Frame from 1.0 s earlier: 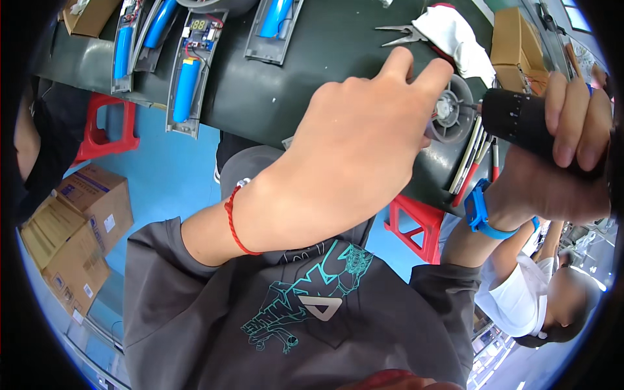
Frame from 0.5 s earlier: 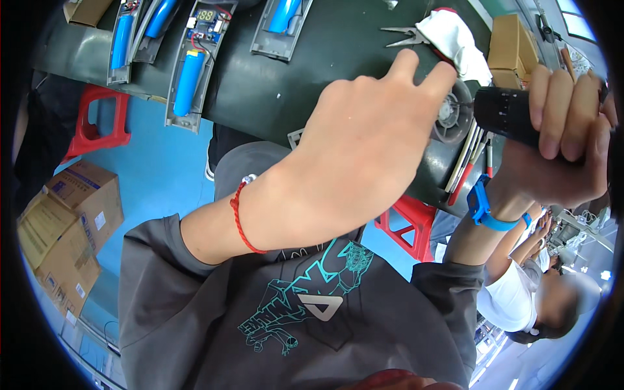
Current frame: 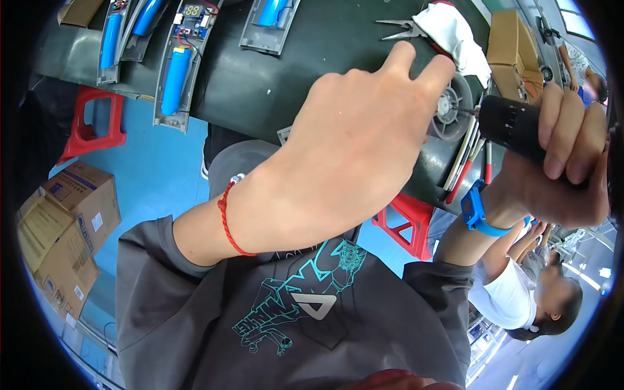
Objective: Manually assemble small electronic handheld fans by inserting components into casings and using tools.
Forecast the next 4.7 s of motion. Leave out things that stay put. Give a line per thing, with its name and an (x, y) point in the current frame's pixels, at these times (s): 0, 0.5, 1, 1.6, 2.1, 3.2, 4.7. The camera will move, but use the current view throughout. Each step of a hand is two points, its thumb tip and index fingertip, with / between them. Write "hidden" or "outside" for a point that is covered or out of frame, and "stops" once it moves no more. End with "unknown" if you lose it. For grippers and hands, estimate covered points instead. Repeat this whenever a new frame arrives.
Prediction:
black electric screwdriver: (534, 131) (532, 120) (547, 75) (512, 52) stops
gray handheld fan with blue battery: (444, 110) (442, 110) (485, 134) (495, 328) (513, 325) (540, 207) (541, 175)
left hand: (400, 128)/(422, 81) (398, 127)/(423, 77) (441, 168)/(455, 62) (437, 185)/(470, 167) (405, 129)/(425, 117) (404, 122)/(429, 104) (259, 83)/(319, 58)

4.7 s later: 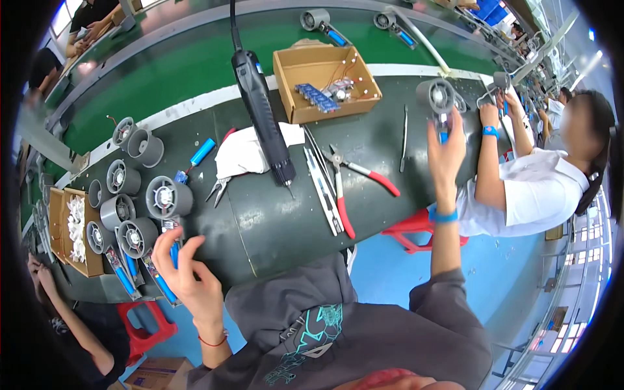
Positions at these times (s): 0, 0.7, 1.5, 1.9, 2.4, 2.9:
gray handheld fan with blue battery: (440, 107) (359, 204) (427, 120) (423, 117) (452, 162) (406, 198)
gray handheld fan with blue battery: (170, 210) (170, 210) (187, 200) (248, 228) (232, 206) (234, 204)
left hand: (191, 265)/(197, 241) (226, 242)/(229, 224) (196, 243)/(187, 211) (238, 264)/(239, 233) (225, 242)/(223, 211) (245, 252)/(237, 230)
right hand: (432, 126)/(450, 109) (369, 215)/(376, 178) (416, 136)/(425, 114) (375, 131)/(390, 102) (466, 167)/(437, 152) (424, 200)/(378, 191)

